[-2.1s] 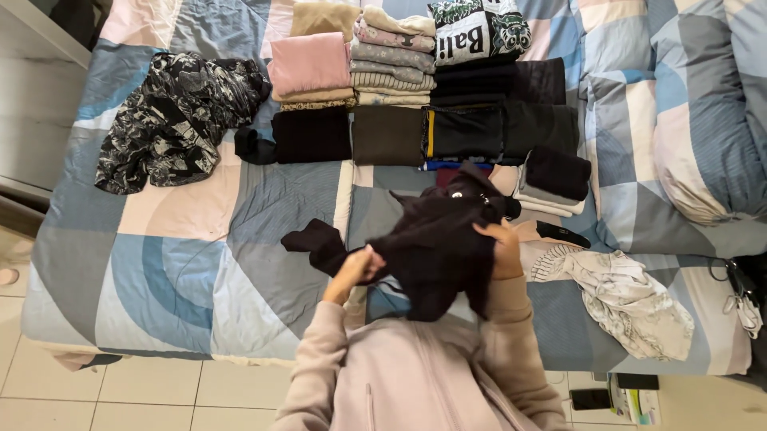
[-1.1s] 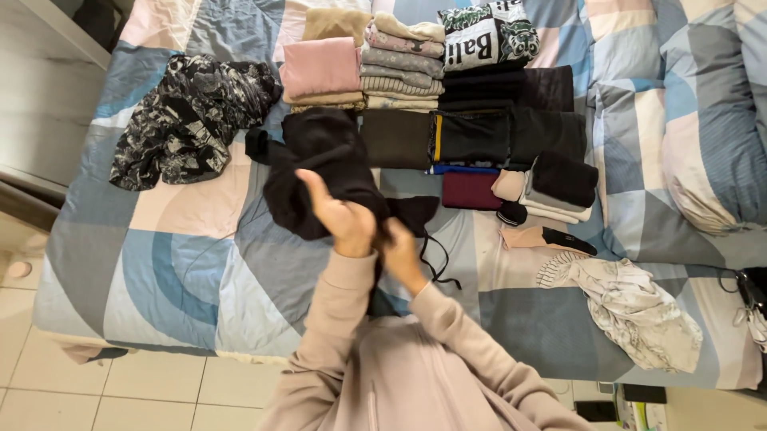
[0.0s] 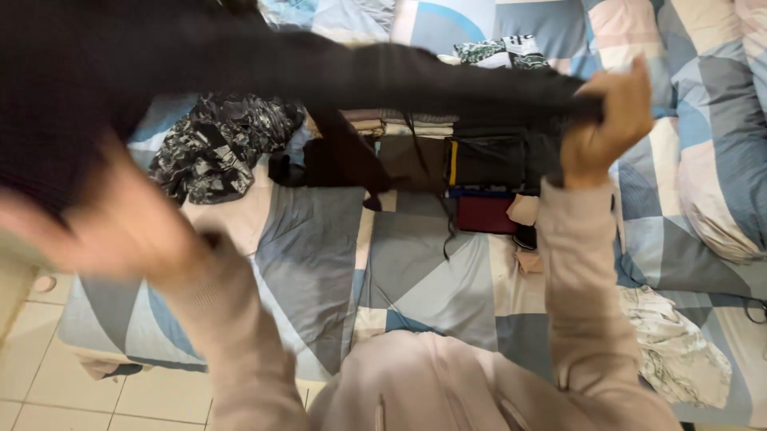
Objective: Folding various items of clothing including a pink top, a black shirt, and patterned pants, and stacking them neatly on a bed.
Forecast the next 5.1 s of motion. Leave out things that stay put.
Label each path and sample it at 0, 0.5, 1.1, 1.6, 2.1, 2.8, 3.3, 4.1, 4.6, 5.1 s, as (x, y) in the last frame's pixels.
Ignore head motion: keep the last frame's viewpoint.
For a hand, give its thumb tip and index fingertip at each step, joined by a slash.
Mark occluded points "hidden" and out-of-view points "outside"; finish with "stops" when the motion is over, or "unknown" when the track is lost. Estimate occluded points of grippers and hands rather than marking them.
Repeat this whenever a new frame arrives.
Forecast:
black button-up shirt: (300, 78) (372, 226) (378, 256) (386, 280) (392, 262) (382, 265) (374, 253) (371, 247) (373, 244) (386, 248)
left hand: (13, 204)/(5, 131) (340, 330)/(358, 329) (310, 298)/(297, 306) (311, 333)/(298, 343) (287, 300)/(286, 309) (295, 315)/(301, 308) (290, 305)/(286, 297) (298, 296)/(284, 307) (307, 314)/(297, 304) (305, 298)/(297, 305)
right hand: (584, 87)/(581, 91) (492, 258)/(494, 239) (473, 278)/(475, 283) (491, 302)/(509, 311) (308, 266)/(314, 237) (325, 244)/(328, 250) (301, 282)/(289, 260) (297, 265)/(290, 255) (305, 239)/(295, 239) (295, 245)/(291, 239)

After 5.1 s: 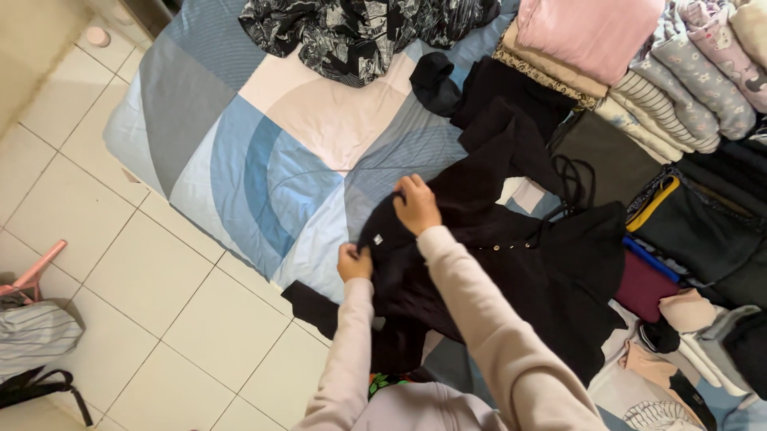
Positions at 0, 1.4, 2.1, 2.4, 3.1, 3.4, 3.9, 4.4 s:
black button-up shirt: (491, 263) (452, 283) (464, 301) (467, 292) (460, 294) (465, 291) (472, 296) (473, 306)
left hand: (369, 244)/(357, 245) (357, 369)/(349, 362) (528, 327)/(538, 314) (539, 324)/(534, 302) (519, 285)/(529, 277) (523, 285)/(534, 284) (522, 291)/(535, 285) (464, 297)/(464, 276)
right hand: (393, 200)/(393, 191) (544, 402)/(553, 413) (573, 346)/(579, 344) (598, 354)/(611, 355) (570, 257)/(562, 247) (580, 272)/(573, 263) (594, 315)/(600, 304) (604, 337)/(613, 330)

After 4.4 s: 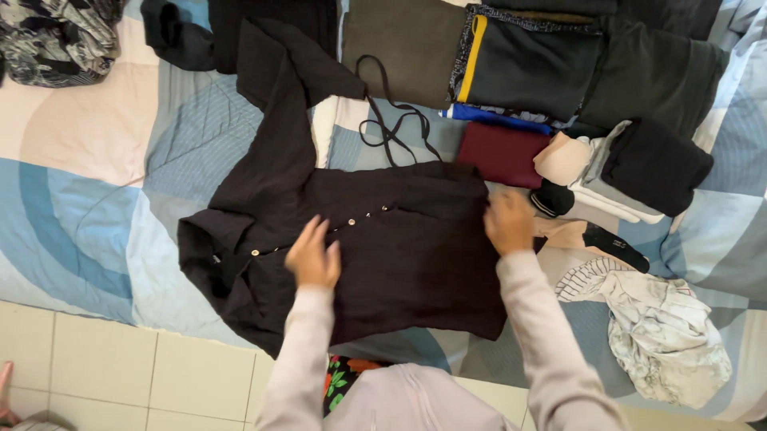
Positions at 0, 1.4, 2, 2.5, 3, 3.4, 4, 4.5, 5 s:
black button-up shirt: (348, 249) (343, 245) (347, 239) (348, 237) (357, 236) (362, 237) (356, 233) (350, 239) (352, 239)
left hand: (334, 245)/(323, 225) (306, 330)/(275, 322) (422, 202)/(388, 155) (423, 211)/(392, 161) (436, 210)/(411, 162) (483, 221)/(480, 191) (453, 238)/(457, 237) (419, 203)/(425, 203) (453, 216)/(455, 207)
right hand: (491, 211)/(495, 200) (383, 151)/(408, 124) (396, 140)/(402, 140) (675, 116)/(673, 123) (697, 175)/(678, 176) outside/(728, 152) (481, 215)/(491, 191) (525, 167)/(529, 164) (467, 189)/(456, 189)

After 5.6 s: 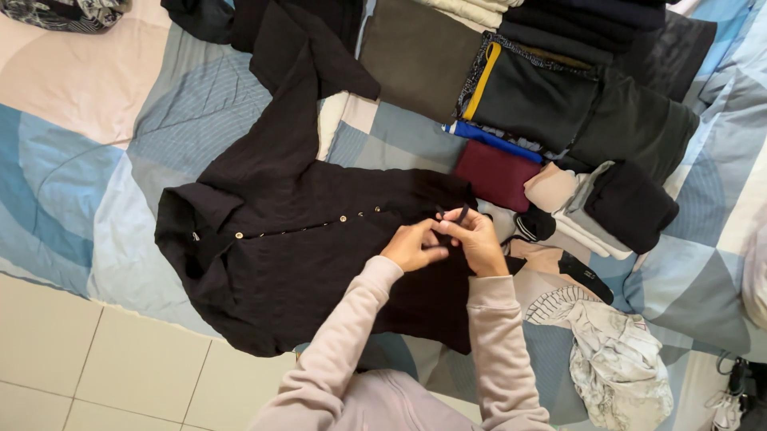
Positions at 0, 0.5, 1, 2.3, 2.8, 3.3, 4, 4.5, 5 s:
left hand: (446, 253)/(440, 230) (452, 255)/(441, 239) (426, 227)/(423, 228) (441, 238)/(435, 233) (405, 305)/(415, 310) (375, 335)/(387, 339) (388, 278)/(377, 269) (386, 252)/(378, 252) (403, 200)/(391, 214)
right hand: (447, 222)/(446, 215) (452, 227)/(447, 212) (446, 223)/(449, 220) (451, 203)/(459, 208) (457, 139)/(464, 146) (484, 79)/(484, 80) (443, 164)/(422, 153) (458, 152)/(461, 146) (441, 154)/(450, 163)

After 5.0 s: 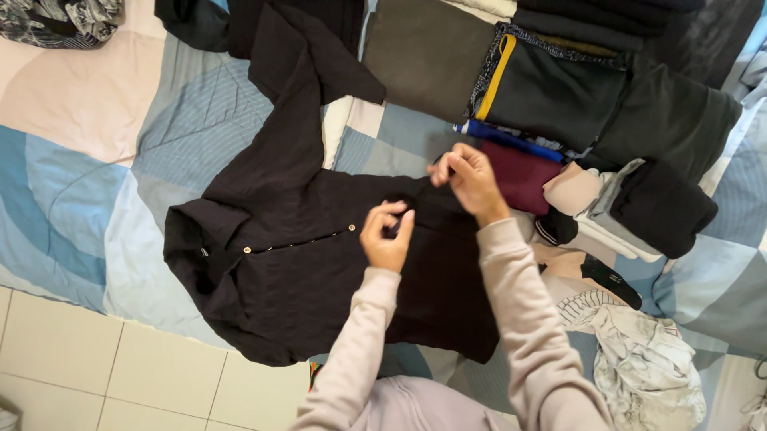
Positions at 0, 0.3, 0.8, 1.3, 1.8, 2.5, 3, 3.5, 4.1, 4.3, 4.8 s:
left hand: (409, 211)/(397, 225) (416, 191)/(419, 187) (407, 188)/(402, 182) (423, 207)/(417, 202) (417, 204)/(408, 204) (417, 211)/(407, 210) (382, 268)/(378, 270) (421, 275)/(398, 262) (463, 312)/(459, 279) (436, 304)/(434, 282) (284, 346)/(253, 346)
right hand: (446, 161)/(456, 169) (431, 174)/(422, 167) (433, 189)/(431, 182) (425, 195)/(425, 190) (429, 196)/(424, 202) (421, 196)/(415, 198) (431, 149)/(433, 142) (438, 187)/(425, 151) (463, 235)/(475, 219) (415, 183)/(438, 161) (465, 218)/(480, 204)

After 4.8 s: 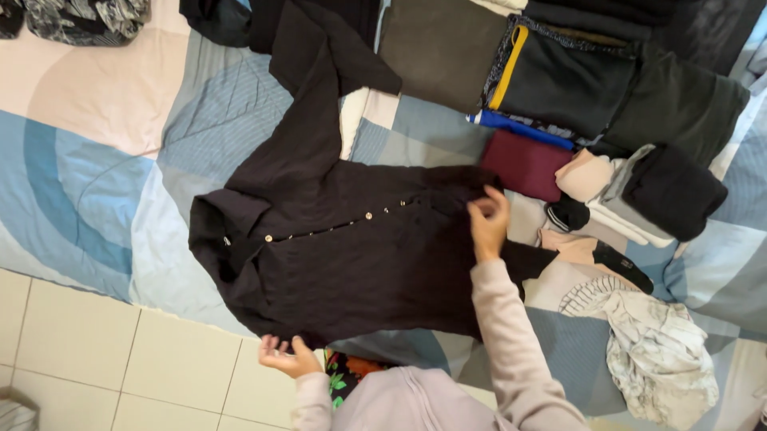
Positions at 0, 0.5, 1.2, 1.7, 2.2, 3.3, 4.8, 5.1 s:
black button-up shirt: (360, 243) (364, 239) (370, 228) (367, 229) (378, 229) (389, 235) (378, 214) (378, 221)
left hand: (297, 336)/(267, 336) (330, 355)/(314, 341) (246, 314)/(239, 301) (276, 289)/(243, 288) (307, 301)/(316, 296) (282, 284)/(277, 275) (282, 145)/(275, 146) (286, 210)/(278, 202)
right hand: (472, 205)/(487, 191) (495, 300)/(513, 311) (520, 276)/(528, 283) (469, 261)/(484, 263) (320, 336)/(322, 307) (521, 245)/(521, 246) (488, 157)/(485, 155) (497, 179)/(494, 179)

